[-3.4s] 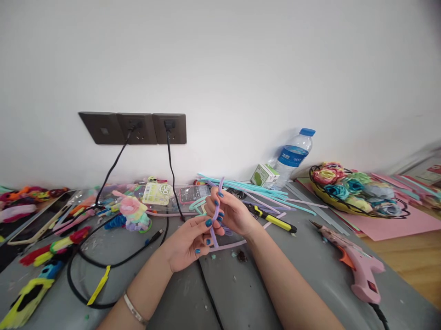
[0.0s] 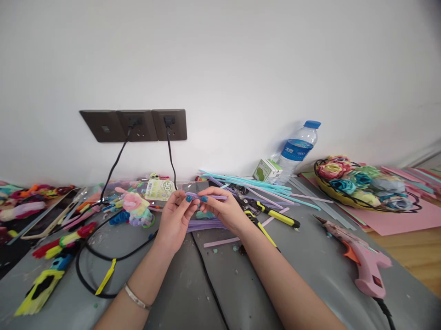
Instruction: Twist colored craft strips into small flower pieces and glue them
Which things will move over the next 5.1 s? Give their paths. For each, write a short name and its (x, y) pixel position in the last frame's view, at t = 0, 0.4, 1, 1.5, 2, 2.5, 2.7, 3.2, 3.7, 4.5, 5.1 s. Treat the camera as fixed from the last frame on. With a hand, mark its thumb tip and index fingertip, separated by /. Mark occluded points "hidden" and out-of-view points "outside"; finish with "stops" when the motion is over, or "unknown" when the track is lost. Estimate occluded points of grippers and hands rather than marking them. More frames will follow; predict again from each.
purple pipe cleaner: (203, 197) (203, 196) (203, 195) (207, 202) (205, 206) (199, 208) (199, 206) (201, 206) (199, 204) stops
left hand: (193, 197)/(186, 195) (195, 201)/(195, 197) (193, 202)/(194, 201) (203, 203)/(205, 209) (208, 209)/(203, 214) (203, 204)/(192, 213) (201, 202)/(192, 211) (202, 202)/(195, 206) (196, 198)/(189, 205) (195, 204)/(197, 205) (195, 204)/(197, 202)
right hand: (202, 197)/(199, 195) (205, 193)/(202, 195) (207, 195)/(202, 193) (206, 198)/(202, 202) (203, 201)/(204, 203) (200, 200)/(200, 201) (201, 204)/(200, 203) (202, 201)/(200, 201) (199, 203)/(201, 206) (204, 203)/(206, 203) (206, 196)/(205, 197)

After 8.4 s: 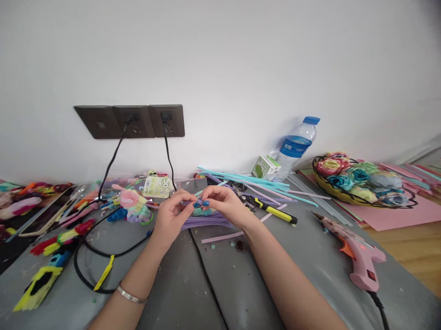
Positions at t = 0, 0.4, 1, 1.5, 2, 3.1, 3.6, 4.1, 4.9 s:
purple pipe cleaner: (197, 203) (197, 202) (197, 203) (198, 205) (200, 207) (198, 196) (198, 198) (196, 199) (207, 211)
left hand: (195, 201)/(198, 204) (194, 201)/(197, 204) (194, 202)/(197, 203) (198, 203)/(199, 205) (198, 205)/(199, 209) (194, 200)/(197, 199) (194, 200)/(199, 195) (197, 202)/(196, 200) (202, 210)/(206, 210)
right hand: (202, 202)/(202, 202) (201, 200)/(200, 200) (201, 200)/(201, 201) (204, 203)/(204, 203) (204, 205)/(205, 204) (208, 195)/(200, 192) (218, 181)/(217, 192) (262, 204)/(243, 220) (243, 163)/(238, 181)

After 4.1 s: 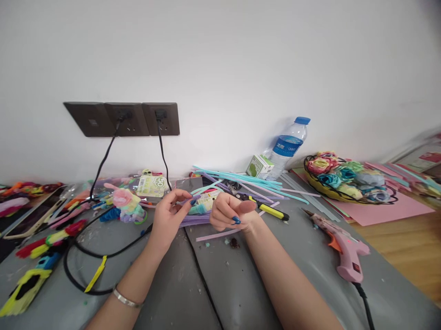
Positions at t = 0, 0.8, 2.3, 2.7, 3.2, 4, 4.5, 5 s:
purple pipe cleaner: (190, 198) (202, 209) (183, 191) (190, 196) (188, 195) (191, 198) stops
purple pipe cleaner: hidden hidden (227, 178) (225, 182) (218, 191) stops
left hand: (191, 201)/(190, 198) (197, 208)/(201, 208) (183, 192)/(177, 190) (191, 196)/(188, 193) (191, 197)/(188, 195) (190, 200)/(190, 198) (188, 197)/(184, 196) (188, 197)/(184, 196)
right hand: (254, 201)/(237, 218) (236, 162)/(232, 180) (220, 177)/(215, 175) (210, 182)/(208, 186) (198, 192)/(199, 195) (197, 196)/(199, 198) (202, 194)/(203, 195) (203, 199)/(203, 200)

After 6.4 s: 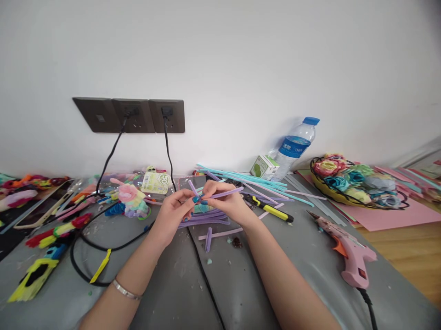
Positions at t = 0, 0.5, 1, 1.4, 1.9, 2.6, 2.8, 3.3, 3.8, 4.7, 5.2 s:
purple pipe cleaner: (212, 196) (210, 189) (206, 195) (208, 189) (207, 190) (198, 192) (197, 193) (196, 193) (200, 198) (205, 209) (205, 202)
left hand: (198, 196)/(197, 198) (203, 200)/(199, 203) (206, 216)/(205, 221) (194, 200)/(195, 199) (189, 198)/(195, 198) (194, 194)/(190, 192) (190, 190)/(188, 190) (193, 193)/(187, 192) (203, 202)/(190, 190) (211, 220)/(199, 209) (201, 208)/(203, 209)
right hand: (203, 201)/(204, 201) (207, 192)/(207, 193) (205, 202)/(205, 196) (208, 189)/(213, 186) (208, 191)/(215, 192) (198, 196)/(199, 196) (197, 196)/(198, 195) (199, 197)/(202, 194) (208, 193)/(208, 193) (203, 206)/(205, 202) (203, 193)/(208, 191)

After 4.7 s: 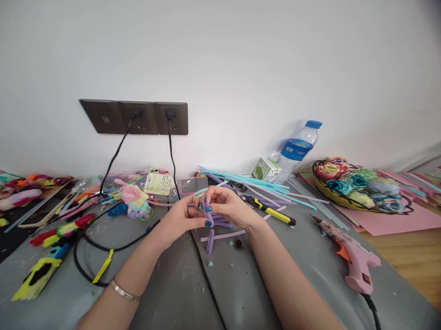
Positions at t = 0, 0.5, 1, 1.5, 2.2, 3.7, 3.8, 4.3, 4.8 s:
purple pipe cleaner: (207, 211) (207, 203) (206, 202) (204, 201) (202, 198) (202, 199) stops
left hand: (214, 222)/(202, 211) (203, 210)/(205, 211) (199, 208)/(203, 212) (201, 204)/(201, 204) (201, 199)/(201, 205) (198, 200)/(199, 201) stops
right hand: (206, 208)/(208, 204) (206, 195)/(210, 193) (207, 194)/(210, 193) (203, 195)/(206, 195) (206, 192)/(205, 195) (206, 192)/(206, 199) (206, 195)/(205, 200) (206, 198)/(204, 200) (201, 195)/(202, 198)

